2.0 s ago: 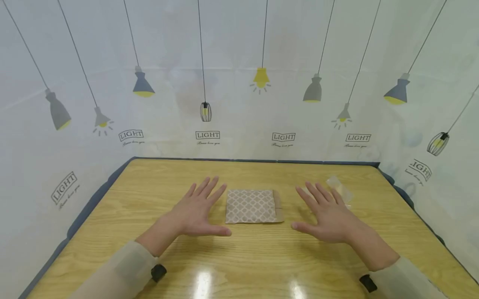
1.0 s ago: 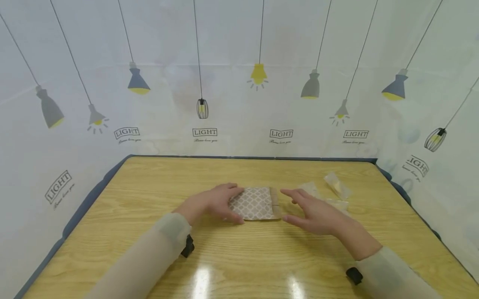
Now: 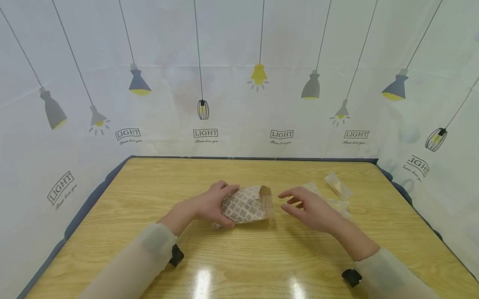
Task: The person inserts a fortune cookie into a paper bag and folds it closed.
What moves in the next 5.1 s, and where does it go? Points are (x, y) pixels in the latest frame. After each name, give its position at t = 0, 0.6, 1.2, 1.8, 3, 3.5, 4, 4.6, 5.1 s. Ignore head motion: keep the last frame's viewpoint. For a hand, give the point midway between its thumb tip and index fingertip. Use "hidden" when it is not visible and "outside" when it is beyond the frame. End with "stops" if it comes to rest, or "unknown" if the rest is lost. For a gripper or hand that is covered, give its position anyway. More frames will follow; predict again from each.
patterned brown paper bag: (245, 206) (253, 206) (248, 204) (253, 208) (247, 189) (249, 196) stops
left hand: (237, 203) (244, 204) (242, 203) (248, 208) (242, 194) (242, 198) stops
right hand: (279, 199) (270, 195) (272, 195) (262, 186) (257, 198) (269, 187) (294, 186) (337, 198) (332, 204)

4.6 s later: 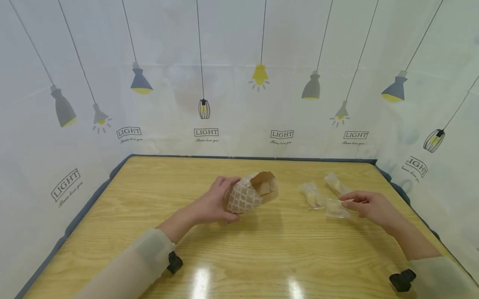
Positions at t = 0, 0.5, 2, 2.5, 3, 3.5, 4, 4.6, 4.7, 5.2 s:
fortune cookie in clear wrapper: (338, 208) (338, 213) (303, 191) (282, 192) (275, 189) (269, 188) (262, 189) (260, 189) stops
right hand: (336, 198) (331, 204) (302, 185) (283, 185) (276, 183) (271, 184) (275, 184) (270, 188) (274, 186) (322, 176)

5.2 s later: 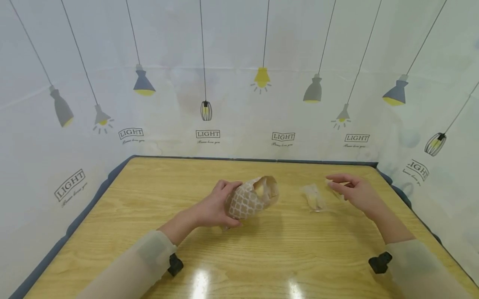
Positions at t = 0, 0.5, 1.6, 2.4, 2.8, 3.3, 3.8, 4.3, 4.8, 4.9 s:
fortune cookie in clear wrapper: (337, 189) (339, 188) (339, 197) (321, 195) (302, 194) (280, 197) (270, 198) (267, 196) (262, 198) (263, 198)
right hand: (324, 178) (337, 180) (332, 192) (320, 187) (302, 187) (283, 189) (276, 188) (267, 190) (272, 190) (273, 191)

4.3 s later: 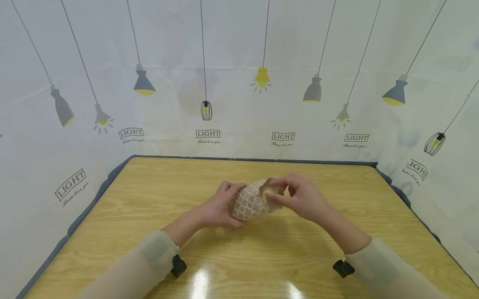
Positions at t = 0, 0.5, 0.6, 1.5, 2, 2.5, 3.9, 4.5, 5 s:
fortune cookie in clear wrapper: (313, 199) (313, 199) (313, 199) (313, 199) (313, 199) (313, 198) (308, 202) (298, 198) (278, 197)
right hand: (267, 190) (273, 189) (274, 190) (270, 192) (297, 191) (313, 191) (302, 195) (297, 192) (283, 190)

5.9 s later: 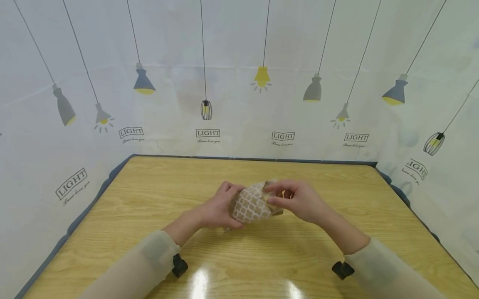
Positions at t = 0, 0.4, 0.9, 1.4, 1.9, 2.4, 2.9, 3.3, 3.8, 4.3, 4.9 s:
patterned brown paper bag: (251, 203) (250, 202) (250, 202) (252, 202) (251, 202) (249, 187) (260, 188) (262, 196) stops
fortune cookie in clear wrapper: (269, 194) (269, 197) (267, 199) (266, 198) (265, 197) (257, 179) (264, 177) (264, 187) (267, 183) (265, 186) hidden
left hand: (246, 205) (244, 204) (245, 204) (246, 204) (247, 204) (243, 195) (252, 192) (252, 188) (250, 186) (251, 186) (254, 187)
right hand: (267, 194) (276, 187) (271, 190) (267, 192) (266, 193) (273, 182) (271, 179) (270, 187) stops

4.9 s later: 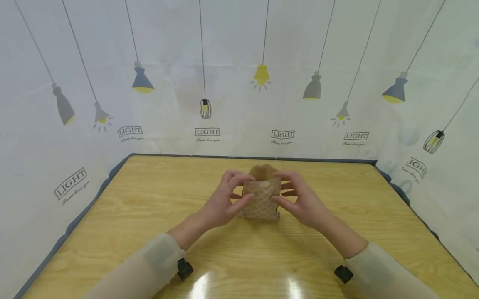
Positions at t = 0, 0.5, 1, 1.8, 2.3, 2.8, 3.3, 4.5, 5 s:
patterned brown paper bag: (261, 198) (261, 199) (262, 199) (260, 203) (261, 204) (261, 207) (263, 208) (261, 216) (258, 221)
right hand: (273, 185) (269, 191) (272, 183) (269, 188) (273, 188) (272, 190) (274, 188) (272, 192) (267, 197)

